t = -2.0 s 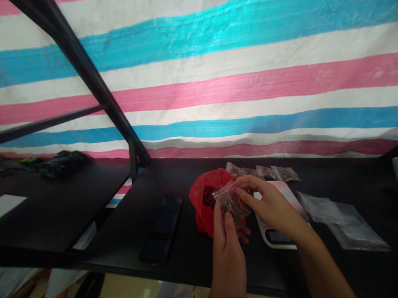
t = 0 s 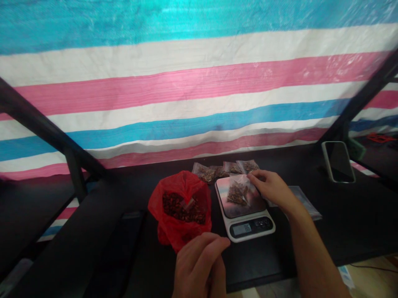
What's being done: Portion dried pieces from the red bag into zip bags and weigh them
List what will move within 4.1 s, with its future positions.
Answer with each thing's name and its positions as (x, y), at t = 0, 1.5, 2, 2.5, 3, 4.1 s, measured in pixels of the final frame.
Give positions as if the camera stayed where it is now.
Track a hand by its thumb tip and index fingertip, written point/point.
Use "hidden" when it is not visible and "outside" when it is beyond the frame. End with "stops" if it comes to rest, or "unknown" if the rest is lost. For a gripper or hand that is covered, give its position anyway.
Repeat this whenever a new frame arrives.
small zip bag of dried pieces: (239, 193) (164, 247) (170, 237) (175, 229) (180, 221) (235, 191)
small clear plastic scoop cup: (190, 204) (185, 210) (182, 201) (175, 203) (175, 197) (181, 202)
left hand: (210, 246)/(228, 242) (173, 238)/(174, 231) (177, 228)/(169, 217) unknown
right hand: (248, 175)/(246, 180) (181, 214)/(179, 212) (184, 198)/(187, 195) (183, 214)/(173, 209) (186, 205)/(178, 200) (240, 174)/(244, 181)

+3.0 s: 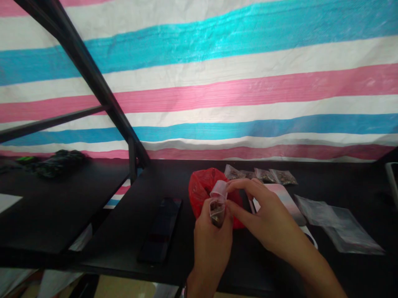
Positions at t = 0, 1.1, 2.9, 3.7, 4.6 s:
small zip bag of dried pieces: (217, 214) (273, 196) (271, 201) (234, 209) (229, 217)
left hand: (228, 206)/(226, 204) (251, 218)/(246, 202) (276, 256)/(299, 265) (230, 206)/(234, 214) (230, 209)/(234, 219)
right hand: (230, 199)/(225, 192) (282, 181)/(284, 188) (284, 185)/(280, 190) (231, 191)/(228, 192) (225, 200)/(219, 201)

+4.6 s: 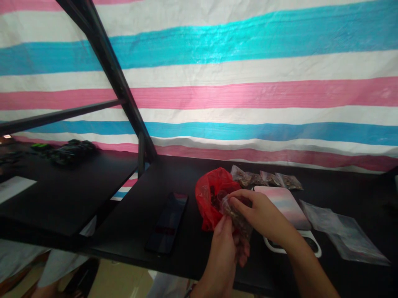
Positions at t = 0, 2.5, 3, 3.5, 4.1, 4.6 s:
small zip bag of dried pieces: (236, 215) (277, 208) (257, 206) (250, 200) (251, 195) (249, 196)
right hand: (233, 198)/(226, 200) (288, 189)/(284, 192) (269, 189)/(268, 191) (259, 186)/(263, 184) (254, 182)/(256, 176) (248, 184)/(251, 180)

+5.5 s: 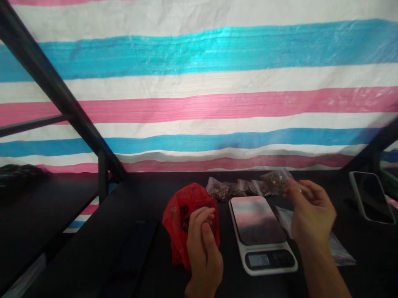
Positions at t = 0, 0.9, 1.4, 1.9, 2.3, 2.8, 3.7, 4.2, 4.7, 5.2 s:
small zip bag of dried pieces: (276, 182) (282, 193) stops
small clear zip bag: (285, 219) (286, 219) (249, 237) (231, 241) (218, 238) (204, 228) (195, 235) (193, 240) (168, 258) (194, 256)
small clear plastic scoop cup: (198, 216) (198, 216) (198, 216) (198, 216) (198, 216) hidden hidden (200, 215) (197, 227) (222, 226)
red plastic bag of dried pieces: (188, 222) (188, 222) (188, 222) (188, 222) (188, 222) (188, 222) (188, 222) (188, 222) (188, 222) (198, 226)
left hand: (204, 222)/(215, 211) (214, 233)/(226, 226) (265, 253)/(248, 221) (237, 250)/(223, 220) (218, 243)/(212, 220) (198, 227)/(199, 212) (190, 223)/(193, 211) (195, 226)/(195, 227) (174, 238)/(174, 240) (197, 250)/(195, 248)
right hand: (286, 179)/(296, 182) (283, 218)/(283, 213) (253, 240)/(258, 242) (225, 230)/(230, 238) (214, 228)/(213, 227) (203, 238)/(204, 222) (209, 255)/(208, 249) (206, 219)/(203, 209) (199, 229)/(193, 229) (218, 230)/(219, 230)

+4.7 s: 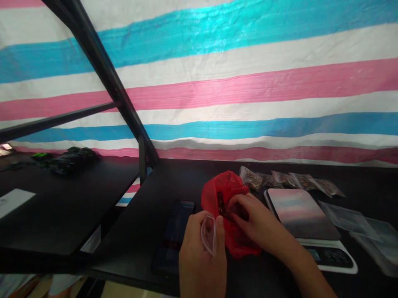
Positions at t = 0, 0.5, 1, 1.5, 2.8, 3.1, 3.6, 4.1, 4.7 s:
small clear zip bag: (209, 234) (231, 238) (226, 231) (213, 230) (206, 218) (195, 216) (185, 218) (196, 221) (193, 215)
small clear plastic scoop cup: (233, 211) (258, 213) (249, 209) (241, 208) (227, 200) (229, 200) (224, 208) (230, 209) (226, 199)
red plastic bag of dried pieces: (228, 212) (235, 211) (235, 210) (235, 214) (226, 204) (224, 204) (221, 206) (226, 211) (223, 206)
left hand: (219, 217)/(216, 220) (237, 231)/(234, 230) (239, 235)/(236, 227) (229, 229)/(227, 225) (219, 218)/(217, 219) (212, 214)/(207, 217) (210, 215)/(200, 218) (214, 219)/(209, 220) (212, 220)/(204, 215)
right hand: (235, 213)/(230, 212) (255, 217)/(256, 217) (245, 209)/(246, 212) (243, 199)/(241, 204) (231, 197)/(227, 196) (229, 201)/(225, 198) (224, 208)/(221, 206) (229, 207)/(227, 209) (227, 200)/(224, 197)

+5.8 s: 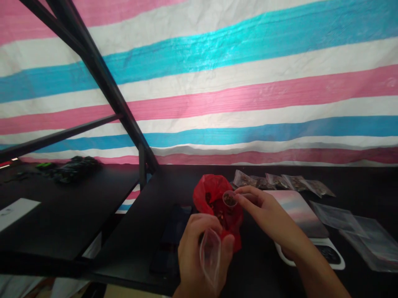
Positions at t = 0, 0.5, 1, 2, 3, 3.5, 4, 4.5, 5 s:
small clear zip bag: (211, 257) (225, 221) (219, 218) (190, 219) (200, 209) (196, 211) (192, 211) (195, 206) (230, 227)
small clear plastic scoop cup: (230, 199) (234, 201) (222, 208) (213, 199) (228, 206) (233, 204) (228, 209) (231, 208) (234, 205)
red plastic bag of dried pieces: (218, 208) (218, 208) (218, 208) (211, 216) (231, 219) (229, 219) (227, 225) (229, 226) (229, 216)
left hand: (228, 235)/(220, 231) (234, 207)/(229, 214) (230, 211)/(224, 210) (195, 207)/(193, 208) (208, 197)/(205, 199) (206, 201)/(205, 201) (207, 199)/(208, 201) (203, 199)/(205, 201) (245, 217)/(230, 211)
right hand: (233, 194)/(231, 196) (239, 198)/(237, 196) (229, 218)/(218, 210) (214, 197)/(211, 194) (226, 204)/(222, 204) (234, 205)/(230, 199) (226, 209)/(222, 209) (230, 206)/(225, 209) (232, 199)/(229, 202)

